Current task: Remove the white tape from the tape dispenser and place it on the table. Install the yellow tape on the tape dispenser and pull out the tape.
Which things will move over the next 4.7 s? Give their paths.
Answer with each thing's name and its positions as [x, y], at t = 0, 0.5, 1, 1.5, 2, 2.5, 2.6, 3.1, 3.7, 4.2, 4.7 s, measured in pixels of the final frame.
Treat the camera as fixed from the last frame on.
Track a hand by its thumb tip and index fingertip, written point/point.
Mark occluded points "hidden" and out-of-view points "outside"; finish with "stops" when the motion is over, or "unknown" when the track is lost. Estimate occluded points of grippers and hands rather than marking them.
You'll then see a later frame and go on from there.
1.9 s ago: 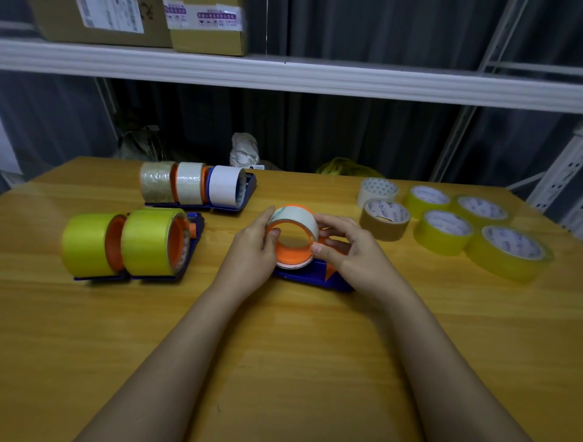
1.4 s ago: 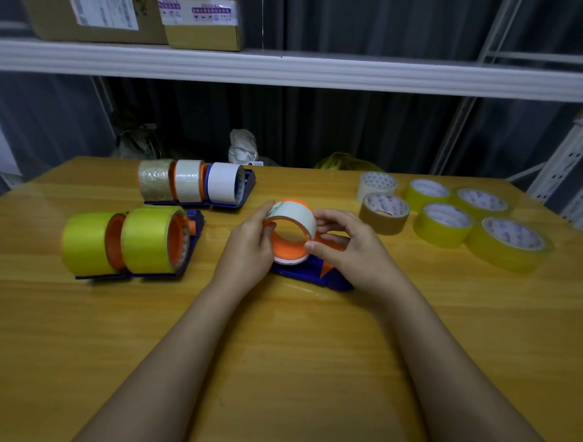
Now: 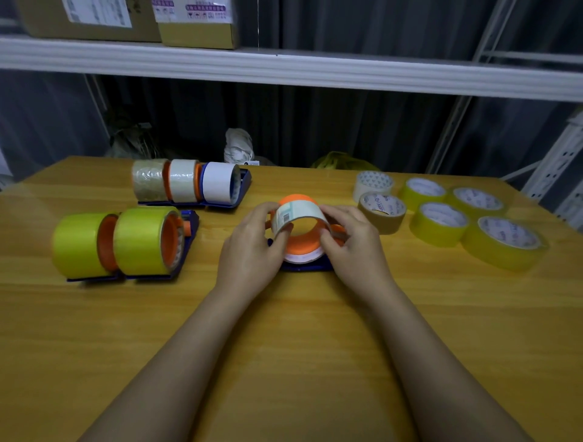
orange and blue tape dispenser: [305, 244] [287, 249] [296, 212] [289, 219] [283, 216] [306, 218] [310, 216] [343, 202] [345, 200] [307, 207] [282, 216]
white tape roll: [300, 231] [300, 228] [318, 238] [319, 231] [345, 219] [389, 239] [391, 239] [402, 244] stops
yellow tape roll: [439, 223] [439, 223] [439, 223] [439, 223] [439, 223] [439, 223] [439, 223] [438, 219] [450, 184] [363, 168] [310, 214]
left hand: [293, 223]/[281, 198] [279, 199]/[298, 205] [324, 228]/[332, 236] [280, 199]/[299, 222] [264, 187]/[275, 220] [299, 198]/[304, 229] [304, 195]/[309, 226] [342, 181]/[341, 216] [342, 176]/[344, 212] [295, 176]/[305, 215] [255, 180]/[285, 208]
right hand: [321, 226]/[317, 201] [323, 217]/[315, 196] [322, 202]/[302, 213] [320, 205]/[314, 201] [341, 196]/[355, 186] [367, 244]/[404, 204] [369, 249]/[402, 211] [432, 224]/[440, 211] [431, 197]/[442, 189] [346, 180]/[352, 194] [294, 232]/[304, 227]

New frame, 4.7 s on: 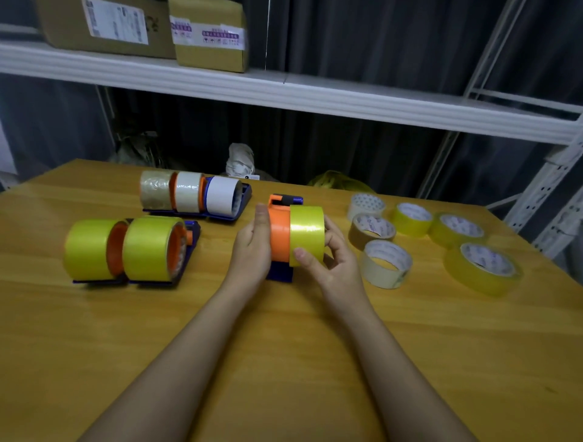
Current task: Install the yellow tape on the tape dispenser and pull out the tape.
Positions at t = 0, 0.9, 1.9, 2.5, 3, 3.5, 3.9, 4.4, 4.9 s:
orange and blue tape dispenser: [281, 235] [280, 252] [283, 246] [280, 246] [279, 250] [268, 256] [296, 257] [294, 255] [300, 230]
yellow tape roll: [307, 236] [305, 258] [314, 257] [334, 245] [310, 254] [296, 254] [288, 254] [287, 255] [302, 251]
left hand: [258, 202]/[284, 228] [262, 215]/[281, 244] [268, 214]/[285, 242] [242, 207]/[265, 227] [253, 209]/[276, 226] [252, 211]/[276, 230] [253, 222]/[282, 238] [250, 227]/[276, 232] [256, 225]/[274, 222]
right hand: [291, 251]/[300, 247] [280, 282]/[316, 222] [293, 263]/[321, 224] [329, 237]/[343, 207] [287, 262]/[324, 209] [267, 282]/[322, 201] [260, 286]/[305, 214] [274, 267]/[313, 209] [304, 258]/[320, 218]

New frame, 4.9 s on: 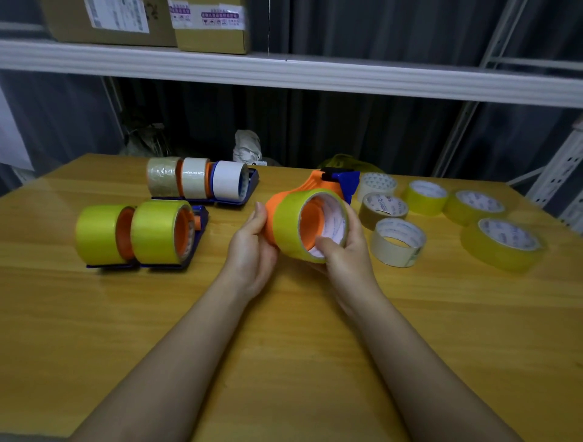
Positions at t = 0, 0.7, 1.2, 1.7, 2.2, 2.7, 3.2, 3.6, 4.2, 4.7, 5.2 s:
orange and blue tape dispenser: [308, 206] [316, 205] [330, 202] [318, 196] [327, 254] [321, 258] [320, 259] [319, 264] [318, 253] [312, 252] [312, 249]
yellow tape roll: [310, 226] [309, 228] [309, 228] [296, 219] [317, 252] [319, 250] [320, 250] [319, 250] [310, 244] [303, 244] [305, 238]
left hand: [262, 203]/[281, 201] [304, 217]/[290, 196] [300, 219]/[296, 202] [301, 202]/[277, 180] [335, 251]/[323, 204] [291, 208]/[307, 226] [289, 206]/[305, 226] [298, 204]/[302, 235] [309, 215]/[311, 229] [298, 224]/[305, 226] [295, 228]/[316, 228]
right hand: [313, 235]/[327, 193] [332, 201]/[310, 206] [346, 200]/[313, 207] [332, 209]/[322, 201] [352, 208]/[317, 199] [356, 203]/[318, 212] [354, 206]/[323, 218] [349, 204]/[322, 221] [299, 234]/[307, 207] [286, 274]/[303, 206] [280, 268]/[303, 207]

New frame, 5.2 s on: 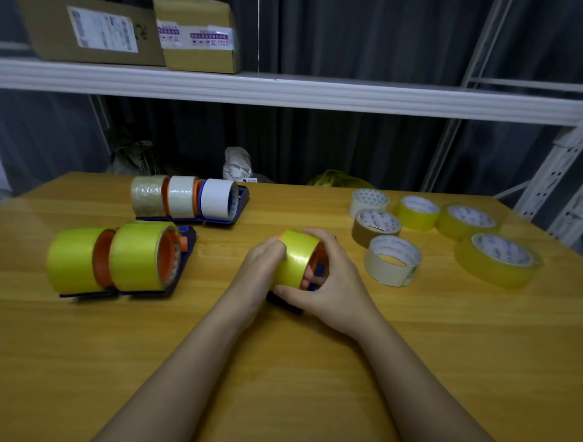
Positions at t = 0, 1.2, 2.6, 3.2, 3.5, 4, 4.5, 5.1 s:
orange and blue tape dispenser: [305, 272] [299, 270] [293, 276] [290, 277] [289, 271] [288, 270] [286, 271] [286, 253]
left hand: [287, 250]/[309, 249] [290, 247]/[322, 251] [288, 244]/[312, 240] [283, 244]/[307, 247] [286, 242]/[309, 240] [284, 242]/[307, 240] [279, 247]/[305, 245] [303, 236]/[314, 251]
right hand: [272, 294]/[295, 228] [289, 269]/[304, 231] [280, 275]/[309, 214] [282, 279]/[300, 230] [288, 265]/[307, 219] [295, 261]/[308, 219] [286, 272]/[298, 224] [309, 258]/[305, 237]

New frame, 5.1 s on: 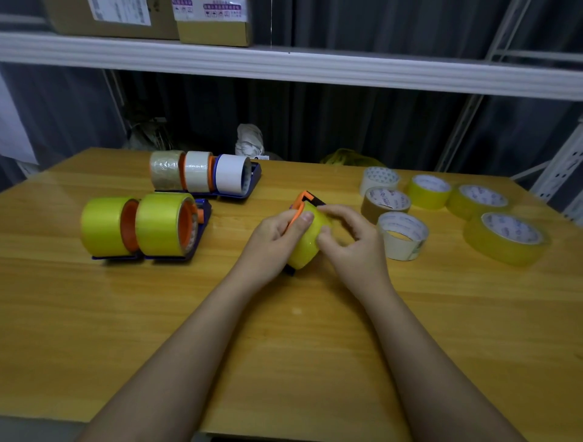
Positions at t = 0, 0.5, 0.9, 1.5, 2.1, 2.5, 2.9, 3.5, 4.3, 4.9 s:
orange and blue tape dispenser: [297, 223] [301, 242] [297, 240] [297, 233] [296, 232] [299, 230] [299, 227] [297, 232] [275, 212] [283, 213]
yellow tape roll: [307, 237] [303, 239] [299, 229] [299, 227] [298, 224] [301, 223] [301, 224] [300, 222] [304, 224] [317, 235]
left hand: [313, 206]/[323, 222] [298, 213]/[314, 220] [285, 205]/[301, 205] [288, 205]/[303, 201] [289, 202]/[304, 197] [291, 202]/[303, 194] [294, 206]/[308, 200] [300, 213]/[306, 193] [314, 242]/[310, 211] [321, 245]/[320, 225]
right hand: [319, 229]/[315, 209] [292, 247]/[307, 206] [288, 252]/[309, 197] [289, 247]/[313, 194] [286, 254]/[314, 188] [289, 256]/[313, 190] [293, 246]/[318, 191] [292, 250]/[318, 190] [313, 238]/[315, 225] [330, 225]/[327, 216]

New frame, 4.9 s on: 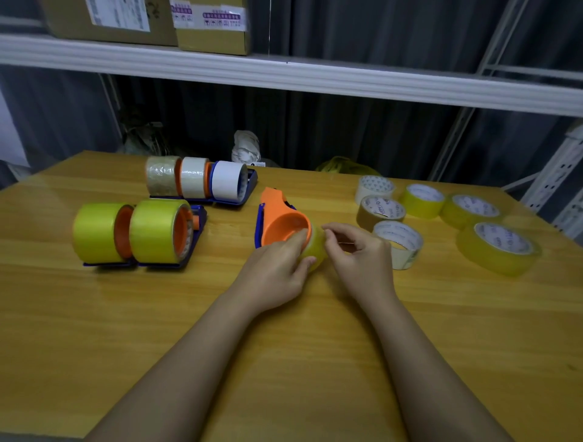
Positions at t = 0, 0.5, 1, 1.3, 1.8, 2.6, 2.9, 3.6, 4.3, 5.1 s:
orange and blue tape dispenser: [279, 221] [274, 221] [280, 221] [278, 223] [277, 221] [283, 222] [275, 221] [286, 225] [282, 223] [298, 244]
yellow tape roll: [312, 244] [307, 240] [312, 245] [308, 245] [306, 241] [314, 245] [304, 239] [315, 247] [308, 243] [292, 253]
left hand: [316, 254]/[315, 234] [312, 251]/[310, 231] [316, 255]/[316, 233] [314, 252]/[313, 232] [308, 250]/[310, 230] [314, 256]/[317, 239] [310, 246]/[308, 236] [320, 249]/[315, 235] [313, 241]/[315, 235] [291, 211]/[264, 254]
right hand: [326, 234]/[323, 225] [321, 233]/[317, 226] [318, 233]/[317, 231] [314, 236]/[314, 229] [309, 238]/[310, 230] [327, 233]/[322, 228] [309, 236]/[309, 225] [336, 226]/[333, 226] [319, 228]/[318, 227] [324, 229]/[323, 235]

